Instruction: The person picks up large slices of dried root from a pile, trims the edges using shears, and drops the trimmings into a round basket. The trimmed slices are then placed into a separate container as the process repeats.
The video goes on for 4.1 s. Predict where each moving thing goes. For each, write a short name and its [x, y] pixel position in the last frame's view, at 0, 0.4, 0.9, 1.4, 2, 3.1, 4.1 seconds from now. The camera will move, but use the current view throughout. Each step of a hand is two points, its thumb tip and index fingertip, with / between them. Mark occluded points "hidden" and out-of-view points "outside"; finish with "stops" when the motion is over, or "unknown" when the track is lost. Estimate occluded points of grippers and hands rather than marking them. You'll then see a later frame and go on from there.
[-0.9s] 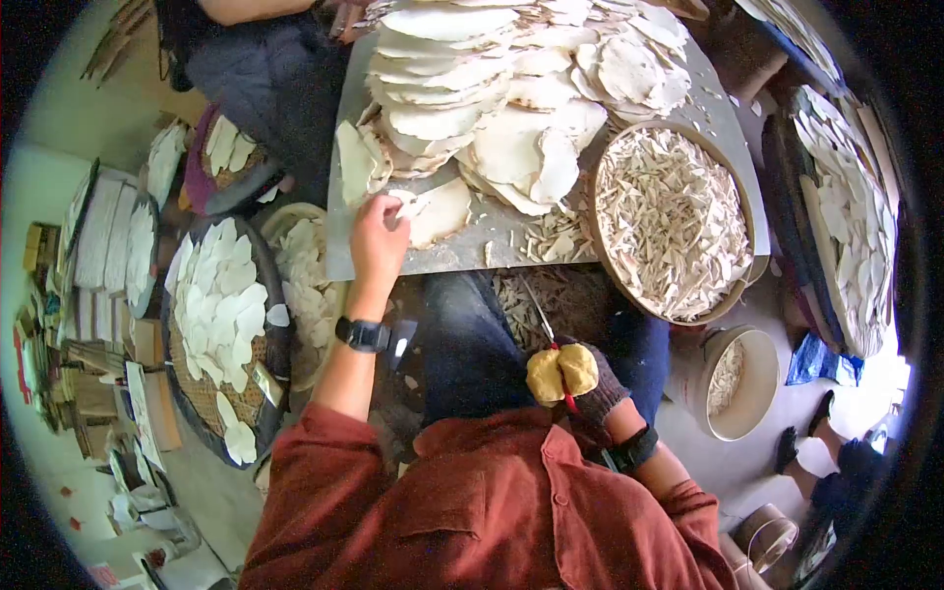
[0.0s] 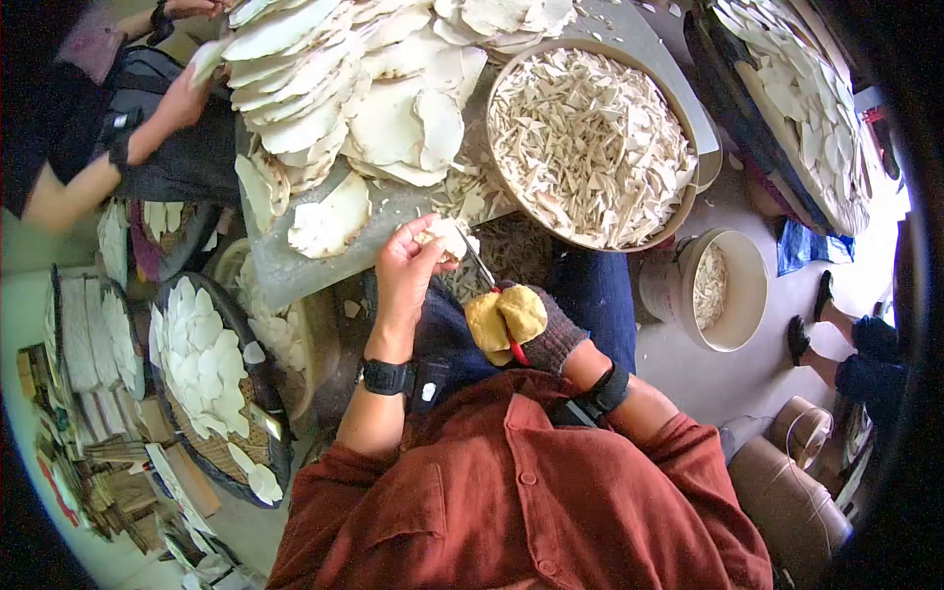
shears with yellow padded handles: [499, 302] [502, 300] [515, 291] [504, 291] [496, 313] [506, 305] [513, 305]
small dried root piece: [444, 237] [452, 225] [477, 219] [454, 224] hidden hidden hidden
large white dried root slice: hidden hidden [332, 208] [332, 208] [332, 208] [428, 254] [449, 245]
left hand: [442, 239]/[437, 218] [451, 236]/[436, 215] [467, 229]/[461, 208] [453, 223]/[452, 211] [279, 264]/[266, 235] [417, 258]/[408, 230] [454, 248]/[440, 215]
right hand: [485, 331]/[478, 315] [491, 333]/[484, 311] [507, 311]/[492, 302] [490, 325]/[487, 310] [501, 313]/[490, 323] [513, 306]/[494, 306] [499, 325]/[489, 316]

